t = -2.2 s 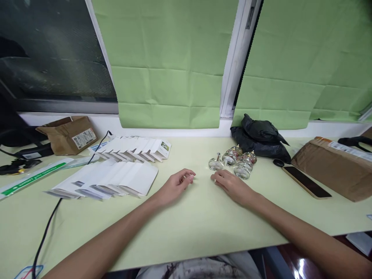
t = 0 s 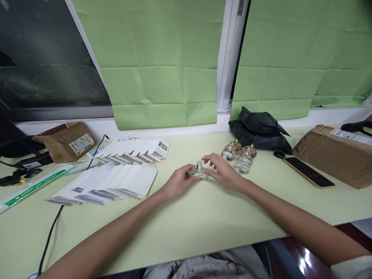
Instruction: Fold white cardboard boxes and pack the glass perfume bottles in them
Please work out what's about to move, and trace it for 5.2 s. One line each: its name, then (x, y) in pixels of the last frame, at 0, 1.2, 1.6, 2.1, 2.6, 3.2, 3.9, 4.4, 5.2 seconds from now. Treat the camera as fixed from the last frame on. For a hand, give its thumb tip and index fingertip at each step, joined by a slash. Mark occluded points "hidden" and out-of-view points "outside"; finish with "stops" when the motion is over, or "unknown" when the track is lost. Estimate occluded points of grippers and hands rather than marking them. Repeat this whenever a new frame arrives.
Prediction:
round glass perfume bottle: (196, 171) (193, 175) (191, 173) (192, 179) (191, 177) (190, 177) (190, 169) (198, 171) (207, 166)
small clear bottle cap: (199, 164) (206, 177) stops
left hand: (201, 177)/(200, 173) (196, 177)/(194, 176) (192, 177)/(191, 165) (188, 177)/(195, 166) (187, 172)/(195, 165) (186, 166)/(195, 169) (186, 166)/(186, 162) (193, 171)/(194, 165) (190, 167)/(190, 159)
right hand: (204, 171)/(202, 162) (206, 181)/(203, 174) (203, 171)/(194, 166) (204, 171)/(200, 170) (205, 170)/(201, 168) (206, 168)/(203, 168) (217, 177)/(210, 178) (202, 166)/(197, 162) (209, 159)/(209, 160)

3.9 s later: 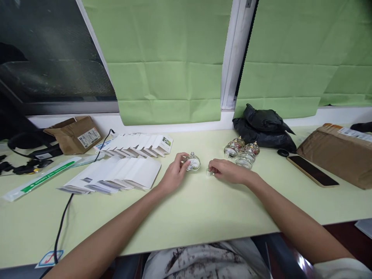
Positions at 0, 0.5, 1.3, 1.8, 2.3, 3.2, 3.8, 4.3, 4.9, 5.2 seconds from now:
round glass perfume bottle: (193, 164) (200, 165) (210, 162) (225, 157) (226, 156) hidden hidden (228, 155) stops
small clear bottle cap: (209, 173) (209, 173) (209, 173) (209, 173) (209, 173) (223, 165) (224, 162) hidden hidden hidden
left hand: (189, 161)/(189, 157) (196, 166)/(197, 160) (193, 162)/(193, 154) (192, 165)/(192, 157) (191, 165)/(192, 158) (191, 166)/(192, 159) (191, 167)/(192, 160) (191, 167)/(192, 160) (190, 168)/(192, 164) (188, 169)/(191, 165)
right hand: (219, 173)/(212, 173) (205, 161)/(200, 157) (212, 155)/(211, 156) (226, 150)/(227, 151) (228, 148)/(229, 149) (222, 164)/(222, 163) (223, 158)/(221, 155) (226, 165)/(223, 167) (217, 166)/(221, 168) (202, 173)/(206, 177)

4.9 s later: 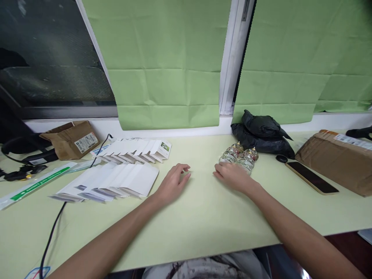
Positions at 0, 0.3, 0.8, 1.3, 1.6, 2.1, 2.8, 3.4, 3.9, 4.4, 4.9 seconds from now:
plain white flat cardboard box: (144, 181) (144, 181) (144, 181) (144, 181) (144, 181) (144, 181) (144, 181) (146, 173) (160, 184) (167, 186) (167, 188)
left hand: (188, 174)/(190, 170) (186, 176)/(189, 171) (186, 177)/(188, 171) (186, 177)/(188, 169) (186, 178)/(188, 175) (186, 178)/(189, 176) (186, 178)/(189, 174) (163, 167)/(161, 164) (179, 178)/(177, 172) (178, 173)/(172, 177) (177, 187)/(175, 176)
right hand: (215, 172)/(219, 174) (200, 180)/(204, 183) (201, 180)/(203, 181) (203, 178)/(198, 171) (202, 178)/(197, 176) stops

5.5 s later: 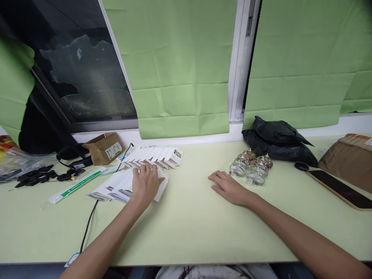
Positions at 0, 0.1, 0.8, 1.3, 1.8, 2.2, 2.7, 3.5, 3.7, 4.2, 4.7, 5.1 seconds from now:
white cardboard box with green picture: (176, 157) (176, 157) (187, 161) (201, 171) stops
left hand: (163, 175)/(156, 171) (165, 175)/(157, 170) (194, 166)/(188, 160) (189, 178)/(199, 169) (193, 183)/(203, 170) (194, 184)/(202, 168) (194, 184)/(203, 169) (193, 183)/(203, 169) (194, 184)/(203, 169) (196, 182)/(203, 169) stops
right hand: (214, 187)/(208, 181) (214, 187)/(208, 181) (214, 187)/(208, 181) (216, 183)/(212, 177) (214, 181)/(211, 167) (215, 182)/(209, 167) (215, 183)/(209, 168) (214, 184)/(209, 168) (214, 183)/(208, 168) (214, 181)/(208, 169) (214, 182)/(208, 169) (213, 182)/(208, 172)

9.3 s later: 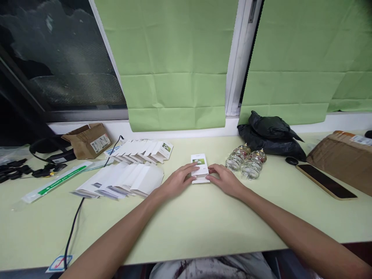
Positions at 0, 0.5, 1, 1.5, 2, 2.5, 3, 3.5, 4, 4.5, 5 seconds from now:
right hand: (208, 177)/(207, 170) (208, 177)/(207, 170) (208, 177)/(207, 170) (208, 177)/(207, 171) (208, 177)/(207, 171) (208, 177)/(207, 166) (213, 178)/(204, 167) (212, 175)/(212, 169) (210, 177)/(207, 177) stops

